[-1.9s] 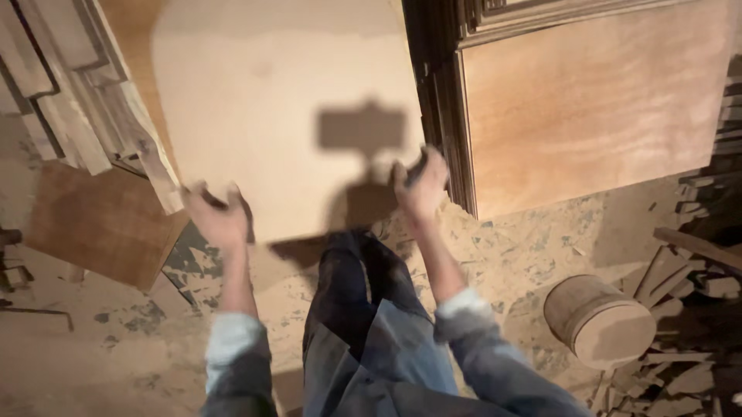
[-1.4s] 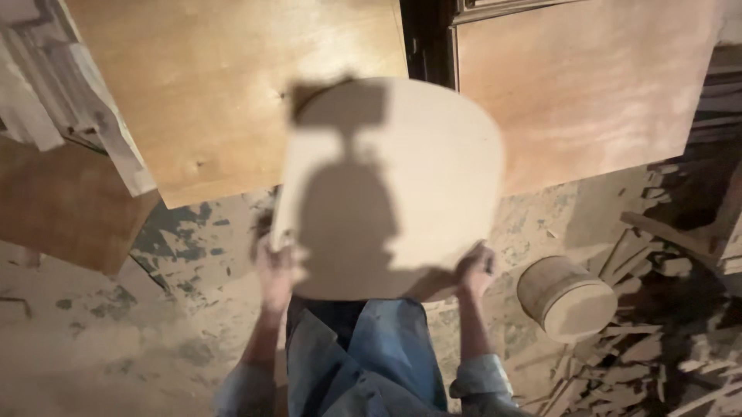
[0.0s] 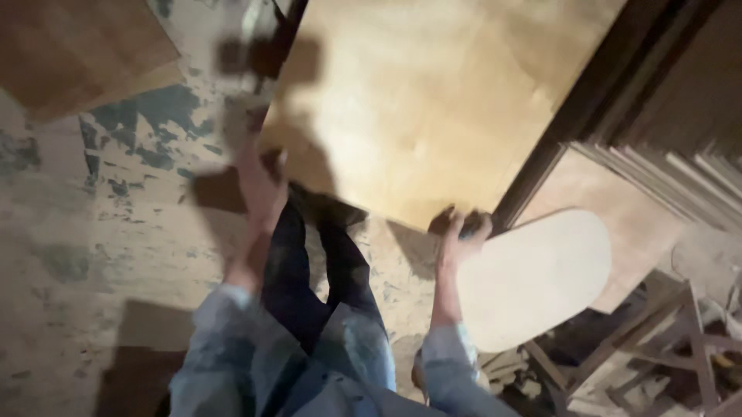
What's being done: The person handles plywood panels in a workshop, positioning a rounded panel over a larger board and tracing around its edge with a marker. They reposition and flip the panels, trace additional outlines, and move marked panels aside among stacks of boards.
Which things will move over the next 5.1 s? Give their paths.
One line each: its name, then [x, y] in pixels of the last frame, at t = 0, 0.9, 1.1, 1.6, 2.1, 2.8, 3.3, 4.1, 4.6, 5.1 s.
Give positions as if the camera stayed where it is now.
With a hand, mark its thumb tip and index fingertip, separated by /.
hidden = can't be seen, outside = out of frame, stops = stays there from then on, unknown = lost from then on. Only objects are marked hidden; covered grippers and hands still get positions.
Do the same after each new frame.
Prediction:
pale rounded plywood template: [531, 278] [531, 278] [531, 278] [531, 278] [531, 278] [532, 278] [462, 221] [445, 110] [473, 159] [458, 97]
rectangular golden plywood sheet: [435, 81] [111, 124] [69, 94] [95, 56] stops
dark marker pen: [473, 227] [278, 158] [210, 99] [319, 205] [389, 284] [428, 302] [454, 313] [461, 193] [487, 198] [478, 192]
left hand: [284, 153]/[259, 133] [29, 268]/[30, 277] outside [229, 218]/[218, 201] [378, 235]/[375, 219] [423, 271]/[413, 259] [323, 250]/[321, 236] [298, 157]/[264, 85] [280, 161]/[277, 98] [309, 155]/[312, 103]
right hand: [460, 216]/[482, 212] [239, 141]/[249, 153] [165, 83]/[193, 70] [302, 198]/[315, 196] [380, 264]/[381, 269] [472, 342]/[462, 343] [458, 292]/[451, 288] [439, 178]/[497, 171] [412, 211]/[489, 187] [422, 202]/[496, 182]

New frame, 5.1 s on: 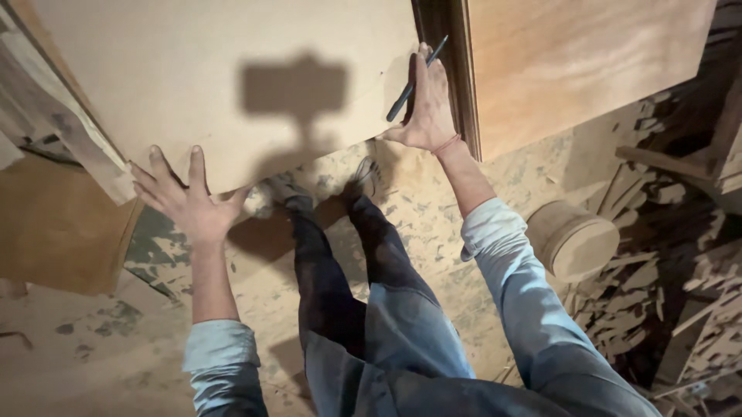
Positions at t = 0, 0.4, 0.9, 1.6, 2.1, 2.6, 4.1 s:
pale rounded plywood template: [232, 52] [236, 61] [240, 29] [256, 89] [250, 63] [255, 38] [280, 41]
dark marker pen: [416, 79] [424, 72] [435, 67] [447, 73] [444, 73] [447, 67] [362, 117]
left hand: [249, 184]/[197, 148] [263, 180]/[210, 139] [271, 162]/[223, 135] [275, 180]/[225, 144] [274, 176]/[229, 149] [273, 175]/[229, 142] [216, 189]/[190, 162]
right hand: [377, 134]/[423, 53] [385, 128]/[427, 44] [398, 119]/[441, 34] [407, 129]/[448, 51] [402, 126]/[443, 49] [403, 119]/[446, 39] [344, 147]/[355, 110]

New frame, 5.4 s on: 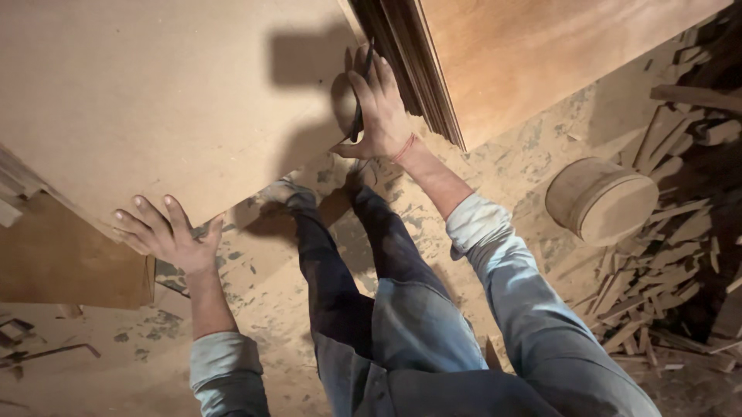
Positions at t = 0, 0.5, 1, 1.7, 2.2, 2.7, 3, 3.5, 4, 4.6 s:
pale rounded plywood template: [162, 81] [184, 103] [211, 94] outside outside [163, 1] [171, 5] [132, 50] [174, 12] [205, 30]
dark marker pen: [363, 93] [367, 76] [371, 78] [390, 79] [219, 225] [240, 216] [285, 209] [157, 207] [107, 165] outside
left hand: [219, 216]/[168, 198] [223, 207]/[164, 189] [234, 192]/[173, 177] [284, 82]/[197, 45] [255, 71]/[202, 48] [263, 56]/[214, 35] [284, 65]/[218, 45] [211, 129]/[184, 107] [246, 73]/[194, 57] [281, 87]/[211, 68]
right hand: [335, 146]/[354, 72] [340, 142]/[356, 57] [334, 128]/[359, 52] [360, 76]/[359, 72] [197, 232]/[178, 220] [216, 204]/[191, 200] [288, 212]/[274, 206] [155, 214]/[147, 219] [107, 169]/[108, 180] outside

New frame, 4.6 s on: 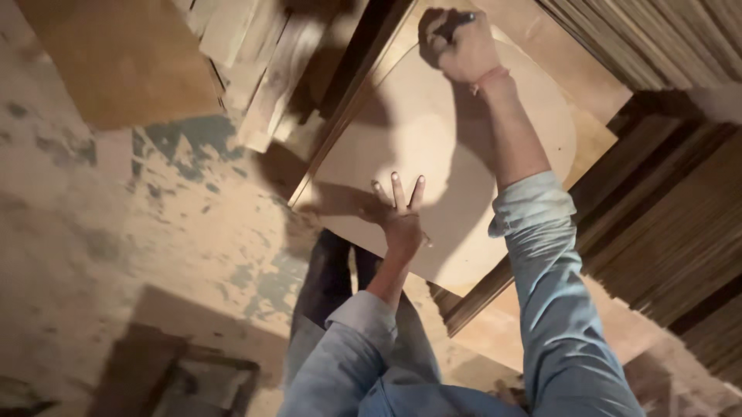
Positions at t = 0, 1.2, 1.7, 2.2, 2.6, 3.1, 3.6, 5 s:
pale rounded plywood template: [441, 162] [424, 146] [429, 135] [446, 138] [455, 138] [459, 144] [443, 139] [434, 146]
dark marker pen: [454, 23] hidden [505, 267] [456, 296] [475, 275] [438, 289] [400, 287] [481, 252]
left hand: [429, 216]/[422, 176] [402, 238]/[376, 168] [408, 213]/[381, 156] [403, 220]/[384, 151] [403, 212]/[382, 141] [402, 213]/[385, 139] [408, 212]/[384, 139] [331, 161]/[315, 140]
right hand: [435, 38]/[430, 34] [564, 166]/[558, 166] [504, 256]/[504, 252] [461, 285]/[462, 281] [477, 262]/[482, 262] [443, 278]/[449, 278] [403, 272]/[409, 274] [476, 239]/[499, 239]

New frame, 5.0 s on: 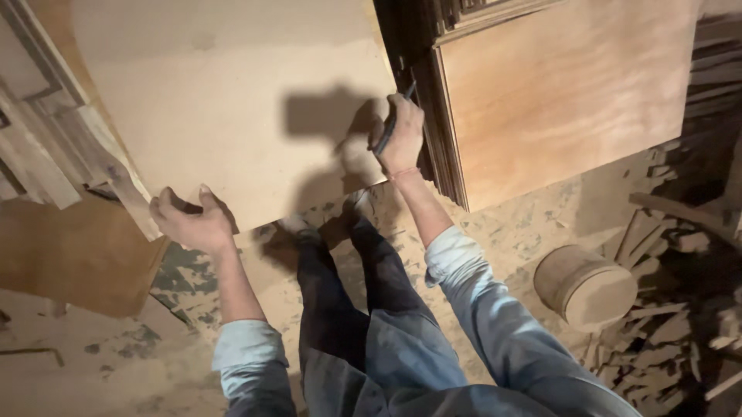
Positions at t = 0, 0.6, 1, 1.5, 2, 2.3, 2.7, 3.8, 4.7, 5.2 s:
pale rounded plywood template: [238, 87] [291, 209] [462, 192] [562, 146] [556, 150] [556, 150] [556, 150] [556, 150] [564, 136] [501, 169]
rectangular golden plywood sheet: outside outside outside outside [270, 97] [276, 94] [283, 193] [124, 261] stops
dark marker pen: [393, 120] [419, 230] [564, 260] [520, 190] [406, 144] [407, 181] [416, 228] [259, 289] [456, 306] [457, 275]
left hand: [206, 191]/[164, 190] [205, 274]/[207, 277] [362, 250]/[354, 242] [338, 211]/[339, 204] [197, 219]/[166, 225] [215, 243]/[188, 246] [262, 336]/[255, 336] [220, 338]/[199, 333] [477, 210]/[462, 204] [421, 241]/[414, 241]
right hand: [376, 114]/[391, 91] [407, 214]/[418, 219] [571, 234]/[569, 236] [510, 171]/[530, 170] [385, 136]/[400, 117] [387, 181]/[407, 158] [395, 217]/[402, 222] [240, 296]/[245, 279] [442, 294]/[443, 289] [542, 278]/[529, 265]

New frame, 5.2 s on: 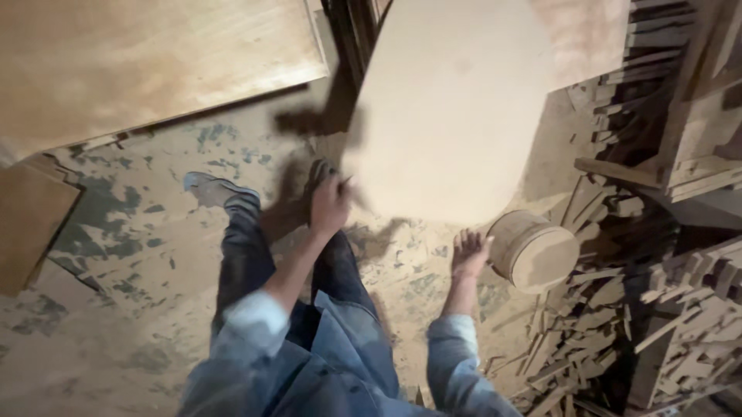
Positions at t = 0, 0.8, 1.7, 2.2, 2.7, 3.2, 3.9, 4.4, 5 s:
pale rounded plywood template: [446, 98] [236, 67] [185, 1] outside outside outside outside outside [234, 29]
dark marker pen: [398, 223] [397, 148] [331, 68] [330, 62] [331, 50] [338, 40] [334, 39] [337, 44] [339, 49]
left hand: [355, 175]/[348, 177] [148, 219]/[136, 215] [164, 155]/[78, 110] [165, 145]/[75, 103] [155, 140]/[75, 88] [159, 126]/[102, 90] [182, 140]/[99, 97] [163, 137]/[89, 90] [183, 151]/[113, 101]
right hand: [487, 227]/[475, 216] [382, 124]/[402, 114] [302, 111]/[331, 26] [309, 113]/[331, 18] [316, 103]/[329, 9] [318, 96]/outside [308, 100]/outside [308, 99]/[339, 5] [305, 106]/[336, 20]

